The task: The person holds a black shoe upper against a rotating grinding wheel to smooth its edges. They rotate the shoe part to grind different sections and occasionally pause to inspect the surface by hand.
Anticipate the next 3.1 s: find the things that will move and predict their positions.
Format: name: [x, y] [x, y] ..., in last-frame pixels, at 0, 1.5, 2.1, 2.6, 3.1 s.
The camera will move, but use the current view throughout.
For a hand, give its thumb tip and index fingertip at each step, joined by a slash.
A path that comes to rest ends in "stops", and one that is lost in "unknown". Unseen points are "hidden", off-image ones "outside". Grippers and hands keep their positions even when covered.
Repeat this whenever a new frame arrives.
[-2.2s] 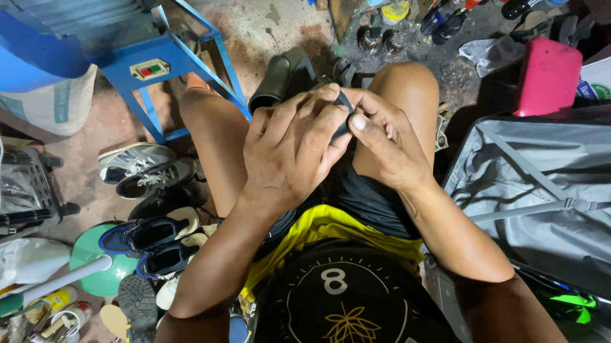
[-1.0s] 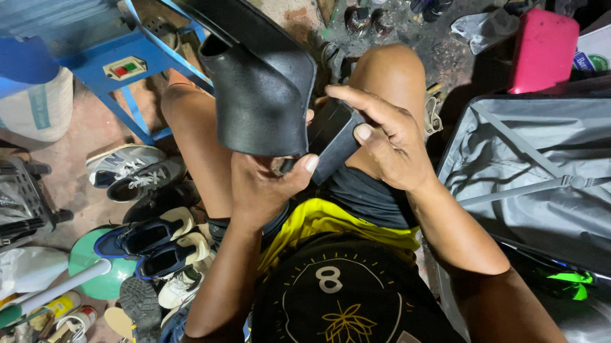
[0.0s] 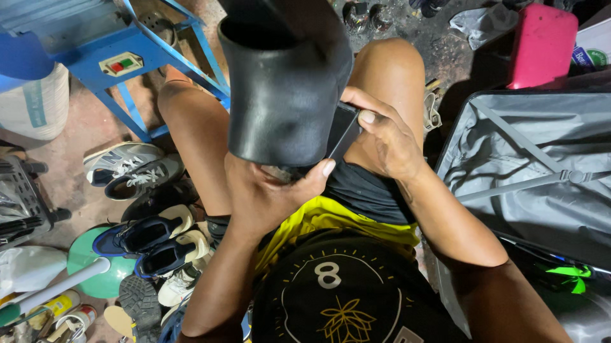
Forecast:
black block-heeled shoe: [286, 81] [328, 60] [343, 39] outside outside
left hand: [330, 165]/[300, 124] [274, 60]/[345, 70] [329, 74]/[337, 63] outside outside
right hand: [365, 116]/[328, 98] [375, 103]/[351, 46] [353, 79]/[338, 47] outside outside

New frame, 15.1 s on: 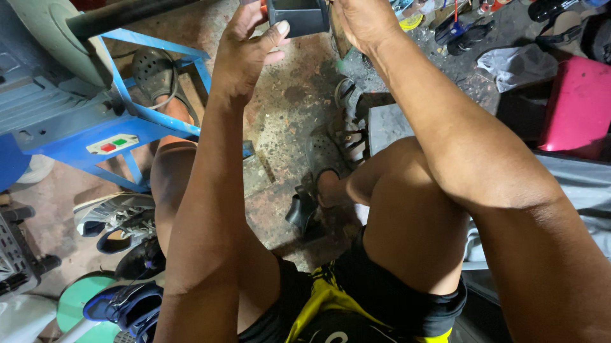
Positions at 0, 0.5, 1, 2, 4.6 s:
black block-heeled shoe: [301, 15] [300, 16] [307, 19] [344, 20] [303, 5]
left hand: [283, 28]/[272, 0] [285, 32]/outside [293, 41]/[276, 2] [318, 92]/[325, 74] [276, 11]/[279, 1]

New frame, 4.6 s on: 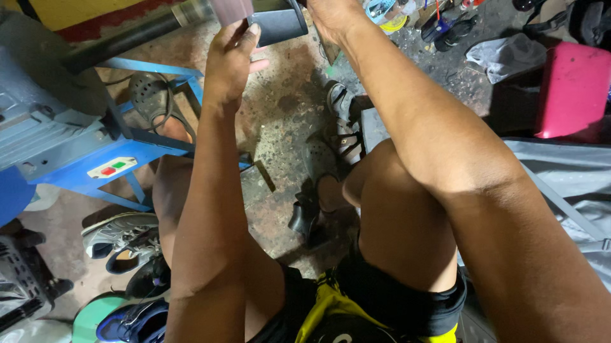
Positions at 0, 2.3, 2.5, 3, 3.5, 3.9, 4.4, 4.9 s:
black block-heeled shoe: [280, 21] [273, 27] [274, 28] [274, 30] [275, 34] [306, 20] [312, 19] [312, 20]
left hand: [253, 29]/[257, 19] [250, 43]/[243, 20] [251, 44]/[244, 20] [252, 49]/[243, 21] [253, 54]/[243, 24] [277, 70]/[265, 36] [301, 100]/[294, 76] [307, 102]/[291, 85]

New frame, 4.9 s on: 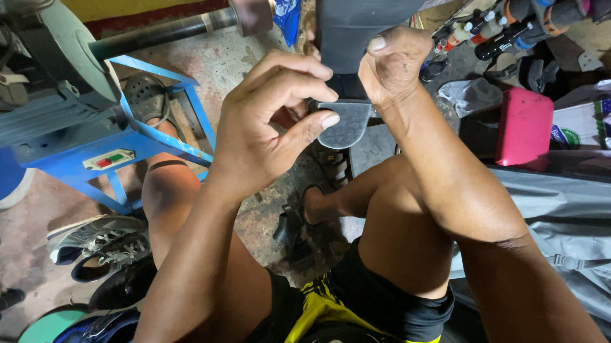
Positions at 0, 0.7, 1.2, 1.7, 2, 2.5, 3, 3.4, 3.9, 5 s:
black block-heeled shoe: [344, 48] [344, 48] [343, 49] [334, 44] [339, 49] [347, 48] [400, 45] [395, 62] [331, 52] [337, 48]
left hand: [336, 118]/[325, 101] [313, 98]/[309, 100] [345, 133]/[340, 94] [334, 118]/[334, 96] [326, 101]/[314, 84] [328, 96]/[312, 81] [332, 118]/[321, 99] [319, 112]/[308, 107] [320, 121]/[326, 108] [301, 95]/[291, 52]
right hand: [380, 47]/[334, 20] [380, 43]/[334, 15] [378, 44]/[340, 18] [370, 40]/[344, 18] [376, 31]/[361, 5] [383, 31]/[355, 9] [418, 28]/[363, 7] [406, 45]/[379, 20] [373, 65]/[366, 37] [364, 30]/[346, 12]

